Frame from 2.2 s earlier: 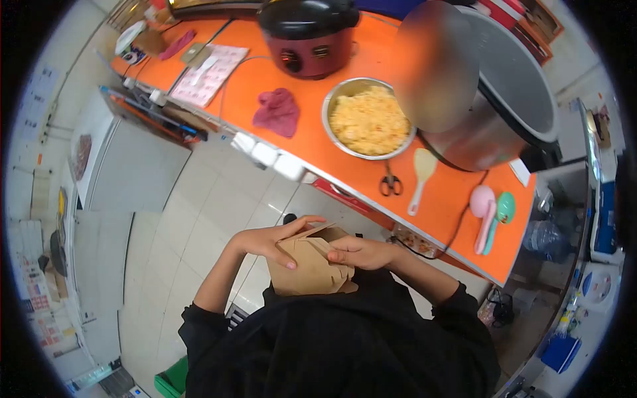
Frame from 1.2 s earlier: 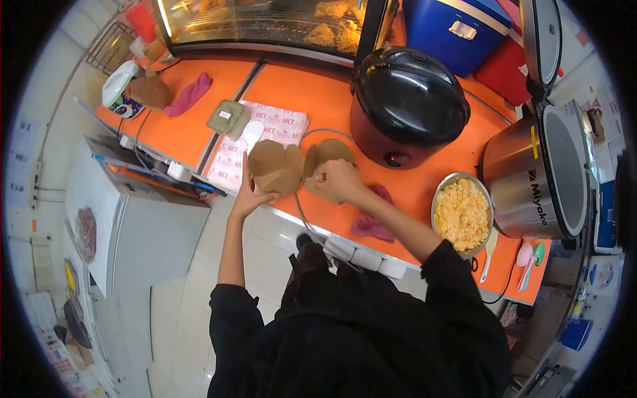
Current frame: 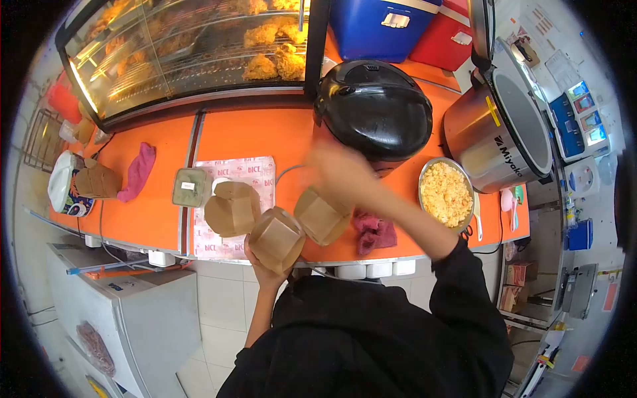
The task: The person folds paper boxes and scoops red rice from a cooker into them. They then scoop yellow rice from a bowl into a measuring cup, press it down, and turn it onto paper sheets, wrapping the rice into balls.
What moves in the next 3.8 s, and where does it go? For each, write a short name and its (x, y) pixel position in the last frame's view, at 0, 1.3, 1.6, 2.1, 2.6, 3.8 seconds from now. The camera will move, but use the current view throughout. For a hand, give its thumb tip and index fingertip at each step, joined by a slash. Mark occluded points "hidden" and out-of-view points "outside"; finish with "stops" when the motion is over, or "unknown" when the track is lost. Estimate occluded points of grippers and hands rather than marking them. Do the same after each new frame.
brown paper box: (276, 240) (292, 236) stops
black rice cooker lid: (374, 107) (466, 75) stops
white rice paddle: (220, 184) (220, 184) (220, 184) hidden hidden (224, 200)
right hand: (315, 181)/(319, 171) (509, 76)/(493, 76) (530, 83)/(511, 76) (454, 236)/(456, 230) (398, 280)/(395, 256) (339, 216)/(332, 212)

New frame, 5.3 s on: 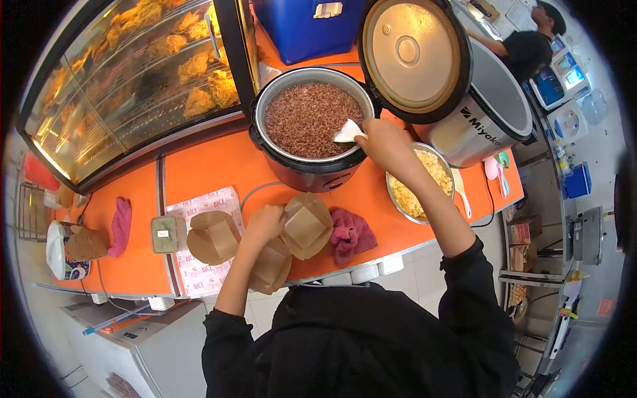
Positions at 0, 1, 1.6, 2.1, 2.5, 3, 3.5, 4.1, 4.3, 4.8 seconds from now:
brown paper box: (306, 226) (309, 217) (311, 224) (303, 217) (304, 214) (303, 214) (307, 216) (307, 212) stops
white rice paddle: (353, 133) (346, 122) (357, 128) (356, 125) (359, 127) (353, 147) (314, 190) (334, 127) (334, 130) (320, 129)
left hand: (288, 218)/(281, 211) (300, 244)/(284, 193) (307, 270)/(293, 253) (306, 236)/(314, 232) (305, 233)/(314, 227) (297, 231)/(310, 225) (302, 239)/(310, 231) (301, 233)/(303, 229) (303, 231)/(305, 226) (293, 229)/(300, 225)
right hand: (360, 139)/(370, 136) (351, 128)/(357, 127) (362, 135)/(371, 131) (356, 137)/(370, 134) (362, 139)/(372, 133) (358, 165)/(368, 155) (352, 204)/(350, 195) (338, 132)/(349, 133) (334, 132)/(344, 131) (321, 135)/(329, 130)

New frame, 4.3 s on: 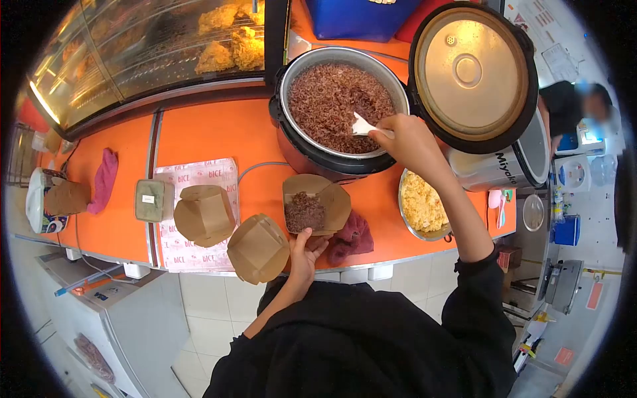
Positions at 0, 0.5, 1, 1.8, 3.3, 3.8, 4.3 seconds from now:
white rice paddle: (365, 126) (351, 122) (392, 149) (401, 115) (356, 190) (377, 137) (337, 123)
left hand: (307, 228)/(308, 221) (297, 225)/(303, 218) (294, 228)/(304, 218) (293, 225)/(305, 214) (295, 229)/(308, 221) (288, 286)/(288, 278) (277, 274)/(235, 233)
right hand: (371, 132)/(380, 133) (357, 132)/(364, 128) (397, 171)/(404, 156) (411, 123)/(422, 124) (393, 212)/(390, 198) (399, 140)/(405, 132) (346, 130)/(355, 128)

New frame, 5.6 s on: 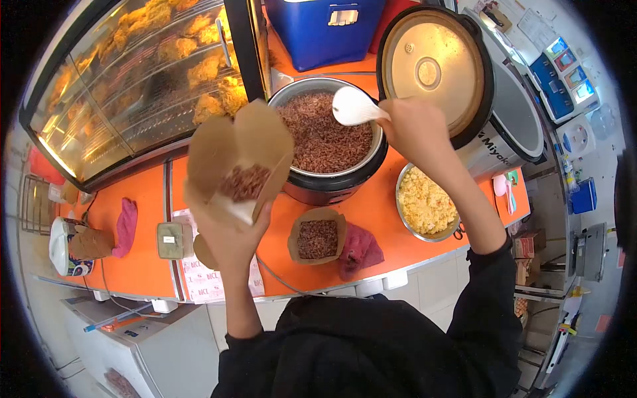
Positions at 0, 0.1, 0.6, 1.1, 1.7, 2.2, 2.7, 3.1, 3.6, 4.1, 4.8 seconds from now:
brown paper box: (240, 167) (235, 196) (305, 228) (299, 228) (297, 111) (241, 209) (300, 222) (303, 220) (262, 191) (295, 127) (226, 169)
white rice paddle: (362, 108) (361, 101) (337, 116) (339, 136) (358, 76) (365, 137) (343, 143) (332, 149) (362, 122) (306, 94) (356, 123)
left hand: (270, 207)/(204, 179) (264, 237)/(206, 213) (294, 268)/(283, 201) (285, 269)/(270, 214) (306, 148)/(258, 89) (255, 249)/(224, 214) (286, 259)/(282, 196) (290, 257)/(284, 194) (271, 236)/(225, 170) (310, 168)/(256, 125) (252, 181)/(213, 179)
right hand: (386, 115)/(389, 106) (372, 110)/(377, 104) (350, 126)/(349, 118) (342, 144)/(342, 134) (380, 98)/(373, 78) (383, 135)/(386, 126) (356, 152)/(355, 143) (335, 155)/(334, 147) (370, 133)/(369, 125) (376, 120)/(357, 93) (384, 155)/(387, 132)

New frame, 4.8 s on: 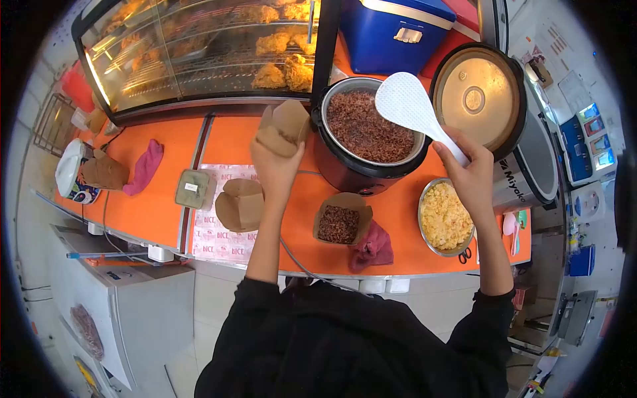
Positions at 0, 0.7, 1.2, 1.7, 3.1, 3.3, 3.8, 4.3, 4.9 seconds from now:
brown paper box: (283, 129) (293, 148) stops
brown paper box: (240, 205) (240, 205) (235, 205) (305, 131) (256, 184) (268, 175) (312, 125) (383, 93) (244, 184)
white rice paddle: (420, 115) (377, 93) (380, 140) (401, 125) (387, 135) (385, 144) (398, 125) (404, 73) (372, 113)
left hand: (302, 148)/(265, 135) (269, 236)/(219, 244) (263, 219)/(217, 221) (309, 170)/(258, 108) (267, 223)/(225, 198) (274, 215)/(232, 186) (310, 170)/(262, 116) (383, 126)/(337, 81) (262, 220)/(208, 197)
right hand: (437, 145)/(442, 130) (392, 107)/(393, 99) (385, 145)/(381, 136) (405, 133)/(404, 125) (399, 149)/(395, 137) (388, 151)/(385, 142) (404, 133)/(401, 127) (449, 110)/(439, 85) (388, 126)/(386, 117)

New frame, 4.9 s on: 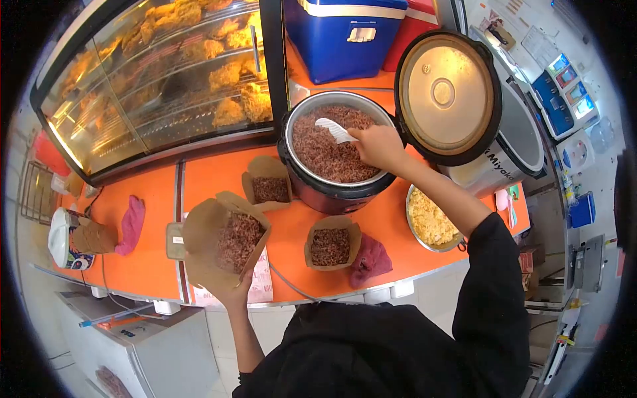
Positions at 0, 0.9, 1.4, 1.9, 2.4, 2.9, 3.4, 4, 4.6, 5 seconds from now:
brown paper box: (332, 244) (332, 244) (332, 244) (332, 244) (332, 244) (332, 244) (332, 244) (332, 244) (300, 259) (299, 259)
brown paper box: (268, 184) (268, 184) (268, 184) (268, 184) (268, 184) (268, 184) (268, 184) (268, 184) (268, 184) (266, 208)
brown paper box: (225, 239) (271, 206) (337, 136) (244, 242) (245, 267) (246, 266) (246, 265) (247, 262) stops
black rice cooker lid: (448, 97) (448, 97) (448, 97) (448, 97) (448, 97) (427, 93) (342, 139) stops
white rice paddle: (338, 131) (354, 148) (384, 97) (380, 120) (382, 126) (464, 87) (289, 198) (377, 246) (370, 251) (370, 251)
left hand: (252, 267)/(195, 255) (287, 246)/(225, 216) (350, 170)/(286, 132) (266, 260)/(218, 253) (273, 299)/(228, 291) (265, 289)/(252, 279) (266, 289)/(251, 280) (278, 261)/(273, 252) (284, 274)/(270, 274) (264, 282)/(261, 281)
right hand: (358, 142)/(353, 132) (366, 157)/(360, 151) (412, 128)/(400, 100) (401, 142)/(401, 135) (411, 142)/(420, 129) (465, 117)/(482, 101) (320, 205)/(327, 185) (376, 238)/(383, 224) (298, 229)/(297, 215) (279, 220)/(271, 219)

